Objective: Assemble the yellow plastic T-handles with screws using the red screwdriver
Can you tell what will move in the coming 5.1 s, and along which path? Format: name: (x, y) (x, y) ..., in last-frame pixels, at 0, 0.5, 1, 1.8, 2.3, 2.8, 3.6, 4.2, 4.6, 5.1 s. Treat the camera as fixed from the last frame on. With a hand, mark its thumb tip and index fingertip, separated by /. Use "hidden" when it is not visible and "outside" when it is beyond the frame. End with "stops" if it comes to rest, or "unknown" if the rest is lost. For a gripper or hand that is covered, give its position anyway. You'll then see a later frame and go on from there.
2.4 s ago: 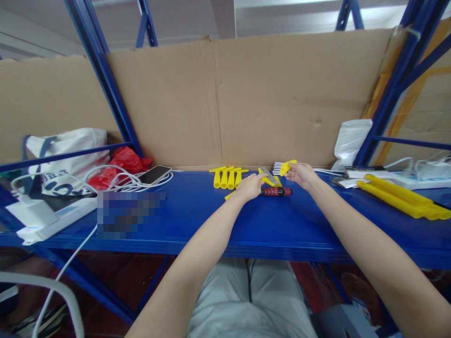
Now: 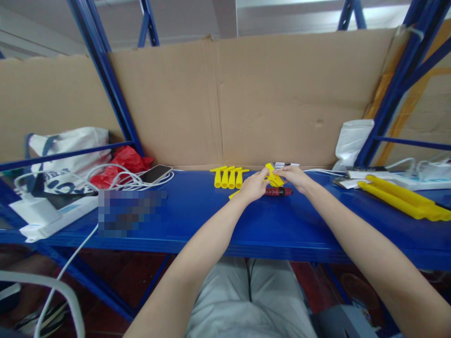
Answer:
small yellow plastic clamp plate: (274, 175) (274, 174) (275, 180) (275, 181) (276, 181) (279, 183) (278, 181) (272, 175) (269, 181) hidden
left hand: (268, 181)/(271, 176) (268, 180)/(271, 175) (268, 185)/(271, 181) (268, 186)/(271, 180) (269, 186)/(272, 182) (270, 187)/(275, 182) (271, 186)/(275, 180) (266, 182)/(267, 170) (262, 185)/(265, 174) (261, 187)/(264, 180)
right hand: (270, 172)/(273, 176) (279, 168)/(278, 172) (303, 182)/(297, 180) (298, 181)/(297, 183) (290, 179)/(288, 182) (276, 174)/(275, 176) (275, 172)/(276, 170) (267, 175)/(271, 179) (266, 178)/(269, 181) (301, 172)/(296, 171)

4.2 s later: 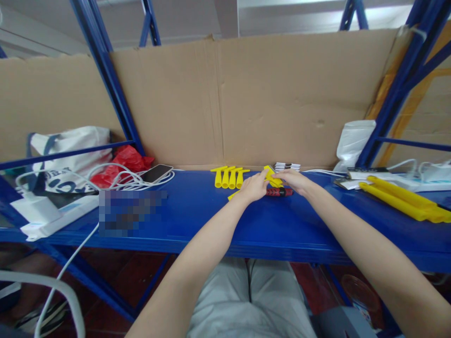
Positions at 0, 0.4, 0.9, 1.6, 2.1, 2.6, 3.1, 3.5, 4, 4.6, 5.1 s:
yellow plastic T-handle: (268, 180) (265, 183) (264, 183) (265, 183) (265, 183) (265, 183) (265, 182) (264, 181) (258, 185) (251, 190) (252, 191)
small yellow plastic clamp plate: (273, 176) (270, 181) hidden hidden hidden hidden hidden hidden hidden (262, 169) (263, 170)
left hand: (267, 182)/(268, 171) (263, 185)/(266, 175) (261, 188)/(264, 180) (261, 188)/(264, 179) stops
right hand: (268, 175)/(272, 179) (267, 178)/(270, 182) (302, 173)/(297, 172) (304, 182)/(300, 179) (303, 182)/(301, 180) (305, 183)/(302, 184) (302, 183)/(300, 184) (301, 184)/(299, 183) (298, 179)/(295, 181) (273, 174)/(273, 176) (271, 173)/(273, 173)

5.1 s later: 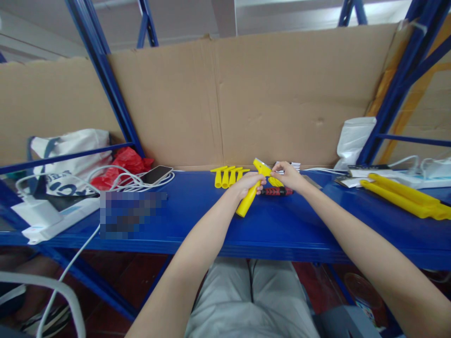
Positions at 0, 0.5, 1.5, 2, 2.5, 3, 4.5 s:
small yellow plastic clamp plate: (262, 169) (263, 168) (254, 168) (249, 169) (249, 170) (252, 173) hidden
red and black screwdriver: (276, 192) (276, 192) (276, 192) (274, 189) (290, 166) (293, 159) (292, 159)
left hand: (265, 180)/(265, 177) (267, 177)/(265, 175) (259, 176)/(258, 175) (255, 175)/(254, 174) (256, 176)/(254, 174) (257, 179)/(257, 177) unknown
right hand: (271, 172)/(273, 172) (270, 171)/(271, 171) (272, 182)/(277, 183) (279, 192)/(287, 192) (297, 147)/(302, 155) (312, 138)/(307, 145) (311, 140)/(312, 148)

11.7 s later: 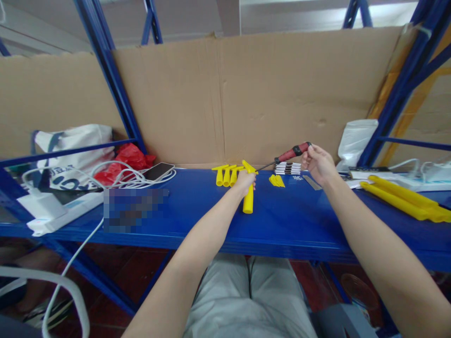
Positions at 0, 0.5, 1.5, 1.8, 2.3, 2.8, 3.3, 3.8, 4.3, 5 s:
red and black screwdriver: (290, 153) (291, 157) (290, 156) (289, 158) (289, 159) (289, 162) (293, 167) (274, 180) (274, 190) (269, 187)
right hand: (306, 145)/(307, 147) (308, 143)/(312, 151) (305, 144)/(309, 151) (305, 144)/(311, 153) (305, 144)/(311, 155) (302, 146)/(311, 156) (302, 149)/(311, 157) (281, 178)/(289, 176) (284, 194)/(286, 186) (278, 191)/(280, 187)

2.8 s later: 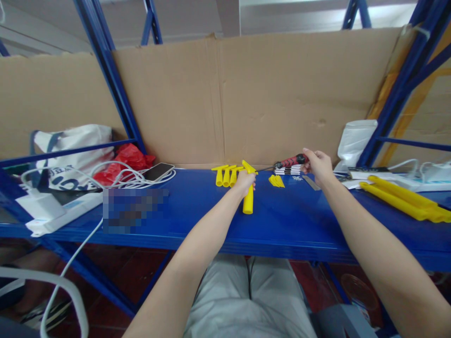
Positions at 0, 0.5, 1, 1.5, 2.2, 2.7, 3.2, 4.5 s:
small yellow plastic clamp plate: (249, 167) (251, 168) (251, 168) (252, 168) (253, 168) (252, 170) (258, 176) (259, 175)
red and black screwdriver: (289, 162) (293, 168) (274, 181) (274, 190) (269, 187) stops
left hand: (255, 176)/(256, 174) (256, 176)/(256, 174) (257, 176)/(257, 175) (257, 176)/(257, 175) (257, 176)/(258, 176) (258, 178)/(259, 176) (257, 187)/(265, 177) (259, 187)/(269, 179)
right hand: (302, 147)/(311, 157) (302, 150)/(311, 158) (281, 178)/(289, 177) (284, 194)/(286, 187) (278, 192)/(280, 188) (289, 180)/(291, 182) (302, 179)/(297, 176) (297, 186)/(295, 189)

